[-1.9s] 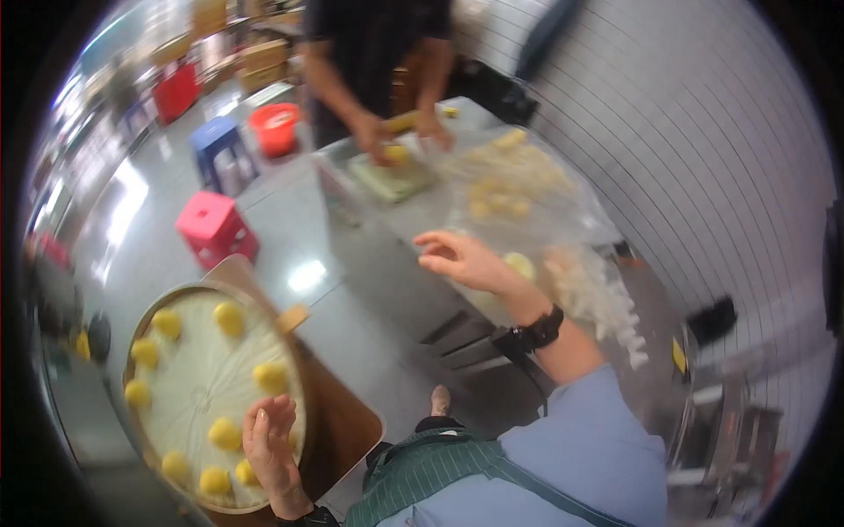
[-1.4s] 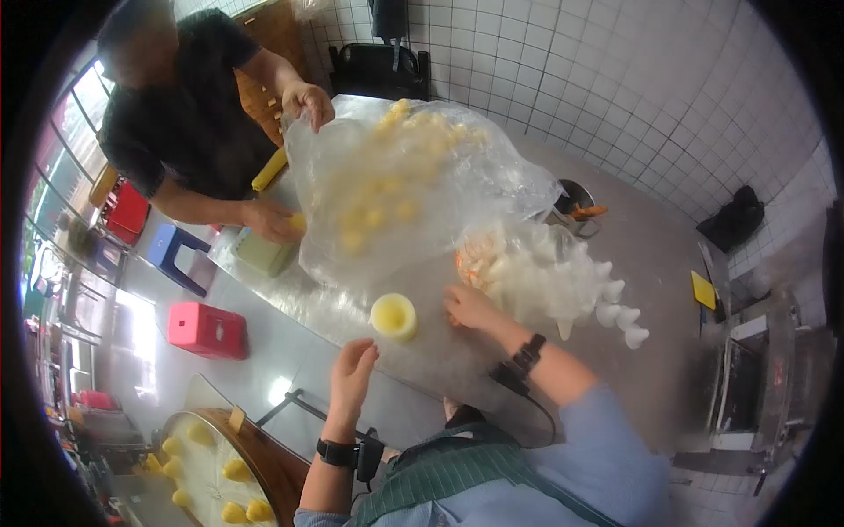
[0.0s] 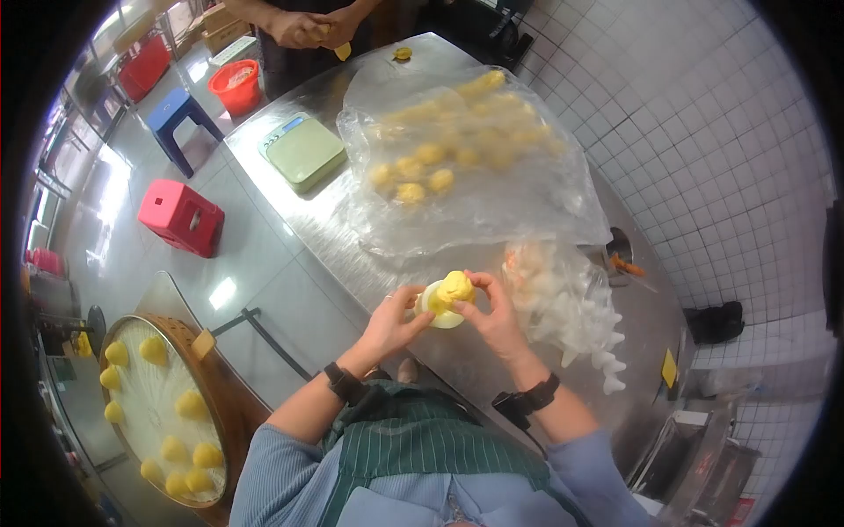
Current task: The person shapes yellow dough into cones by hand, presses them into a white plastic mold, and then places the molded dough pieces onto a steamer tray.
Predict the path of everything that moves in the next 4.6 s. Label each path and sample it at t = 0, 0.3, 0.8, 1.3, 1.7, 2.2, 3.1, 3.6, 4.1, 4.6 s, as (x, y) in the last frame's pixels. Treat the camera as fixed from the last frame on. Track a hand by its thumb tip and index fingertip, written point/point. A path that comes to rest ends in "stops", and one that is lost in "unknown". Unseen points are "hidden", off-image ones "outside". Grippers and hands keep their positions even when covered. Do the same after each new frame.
white cylindrical plastic mold: (442, 307) (445, 302) (448, 302) (455, 307) (464, 315) (454, 312) (448, 306) (448, 306) (449, 304) (449, 311)
yellow dough piece: (455, 289) (445, 300) (450, 298) (454, 300) (458, 306) (455, 305) (449, 302) (449, 302) (449, 301) (448, 310)
white plastic cone insert: (613, 383) (613, 383) (613, 383) (613, 383) (613, 383) (618, 383) (554, 381) (491, 350) (477, 297) (464, 295)
left hand: (429, 314)/(421, 286) (429, 309)/(428, 289) (441, 301)/(441, 290) (445, 304)/(444, 296) (456, 303)/(456, 289) (444, 301)/(440, 299) (532, 373)/(530, 363) (476, 343)/(468, 340) (452, 301)/(444, 274) (453, 325)/(449, 281)
right hand: (457, 304)/(462, 284) (450, 316)/(461, 289) (465, 309)/(463, 294) (540, 353)/(537, 339) (605, 382)/(603, 375) (629, 390)/(633, 383) (582, 379)/(570, 372) (503, 345)/(496, 333) (480, 298)/(474, 283) (469, 296)/(474, 274)

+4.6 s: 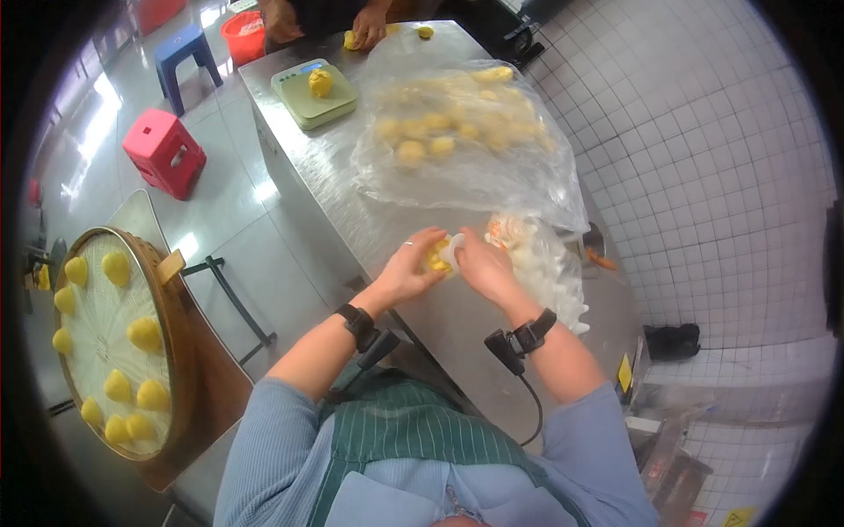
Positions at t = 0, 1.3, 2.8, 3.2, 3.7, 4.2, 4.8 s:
white cylindrical plastic mold: (439, 260) hidden (434, 280) (441, 271) (446, 297) (451, 312) (413, 238)
yellow dough piece: (439, 257) hidden (427, 268) (444, 268) (458, 294) (475, 302) (459, 302)
white plastic cone insert: (452, 250) hidden hidden (444, 269) (455, 291) hidden hidden
left hand: (440, 275)/(442, 231) (444, 276)/(437, 237) (442, 283)/(442, 241) (448, 292)/(439, 246) (460, 318)/(453, 272) (452, 333)/(439, 288) (415, 272)/(391, 244)
right hand: (459, 249)/(464, 231) (422, 223)/(414, 205) (410, 223)/(401, 207) (471, 218)/(467, 209) (461, 314)/(463, 298) (493, 296)/(483, 287) (475, 301)/(473, 294)

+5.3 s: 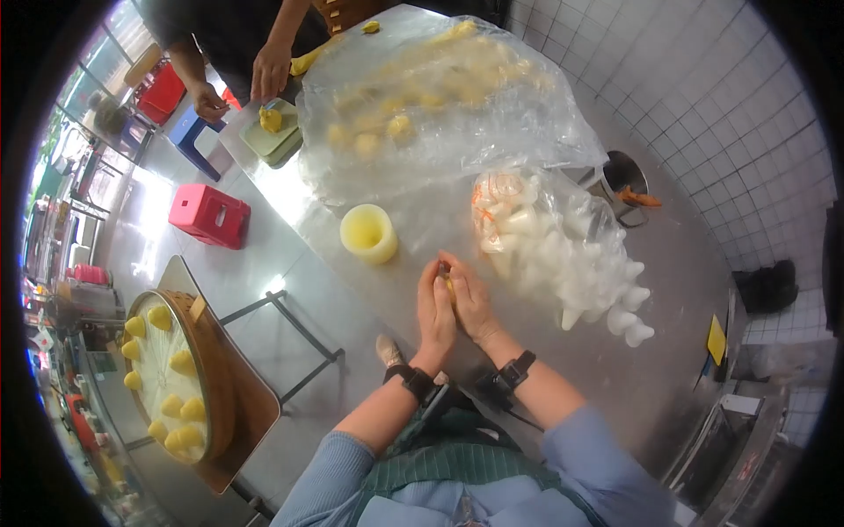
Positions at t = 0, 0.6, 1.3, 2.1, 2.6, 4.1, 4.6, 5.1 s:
yellow dough piece: (448, 285) (446, 304) (440, 308) (431, 315) (365, 361) (183, 405) (158, 386) (162, 306)
left hand: (436, 279)/(433, 261) (414, 286)/(413, 264) (401, 283)/(406, 263) (392, 300)/(391, 280) (296, 366)/(335, 332) (164, 414)/(164, 394) (137, 416)/(141, 397) (153, 471)/(157, 456)
right hand: (459, 270)/(450, 255) (460, 273)/(447, 257) (457, 279)/(443, 263) (436, 319)/(437, 282) (347, 405)/(332, 365) (156, 431)/(134, 417) (141, 404)/(132, 396) (153, 321)/(146, 307)

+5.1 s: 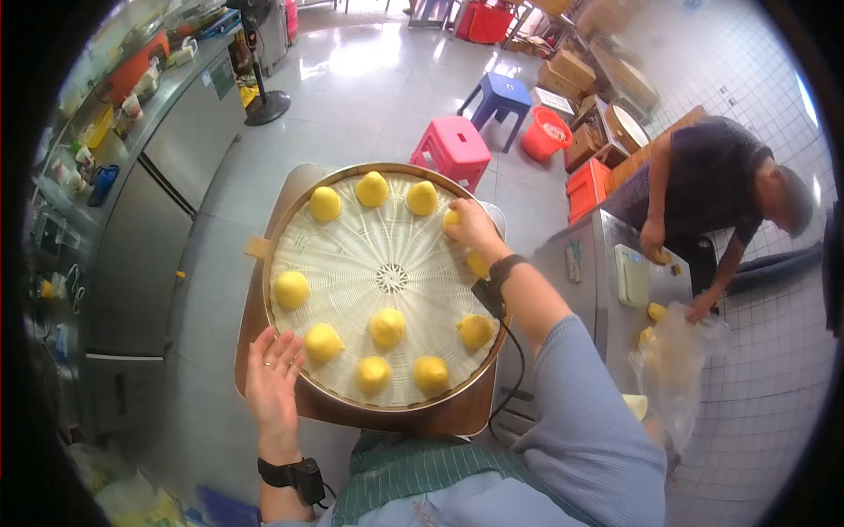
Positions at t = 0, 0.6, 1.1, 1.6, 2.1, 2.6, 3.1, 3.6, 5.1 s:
white cylindrical plastic mold: (636, 406) (636, 406) (636, 406) (636, 406) (636, 410) (625, 428) (629, 452) (621, 443) (606, 441)
yellow dough piece: (452, 221) (489, 257) stops
yellow dough piece: hidden hidden hidden hidden (660, 377) (660, 428) (648, 446) (635, 445) hidden
left hand: (250, 345)/(274, 329) (459, 362)/(469, 356) (610, 408)/(603, 404) (630, 367)/(638, 354) (641, 405)/(651, 394) (633, 418)/(635, 413) (633, 447)/(636, 436) (624, 439)/(625, 428) (646, 458)/(646, 453)
right hand: (448, 227)/(454, 205) (609, 338)/(612, 318) (641, 430)/(640, 424) (643, 393)/(646, 388) (649, 376)/(659, 375) (658, 431)/(651, 419) (641, 452)/(644, 439) (628, 448)/(632, 441) (636, 519)/(635, 513)

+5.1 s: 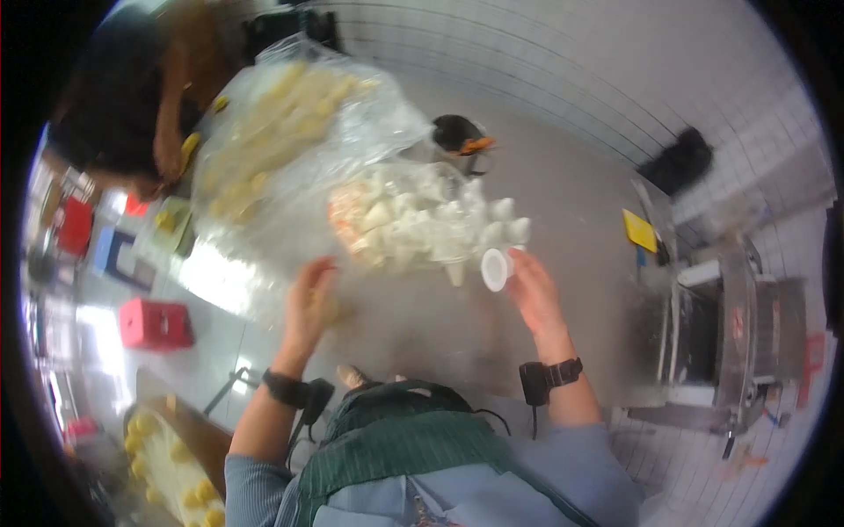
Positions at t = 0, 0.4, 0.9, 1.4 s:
white cylindrical plastic mold: (332, 312) (332, 312) (329, 294) (334, 292)
white plastic cone insert: (497, 269) (348, 326) (321, 291) (329, 285)
left hand: (332, 277)/(335, 264) (326, 329)/(335, 340) (295, 315)/(284, 295) (296, 315)/(288, 295)
right hand: (518, 262)/(511, 253) (354, 313)/(348, 304) (311, 287)/(310, 272) (317, 285)/(323, 267)

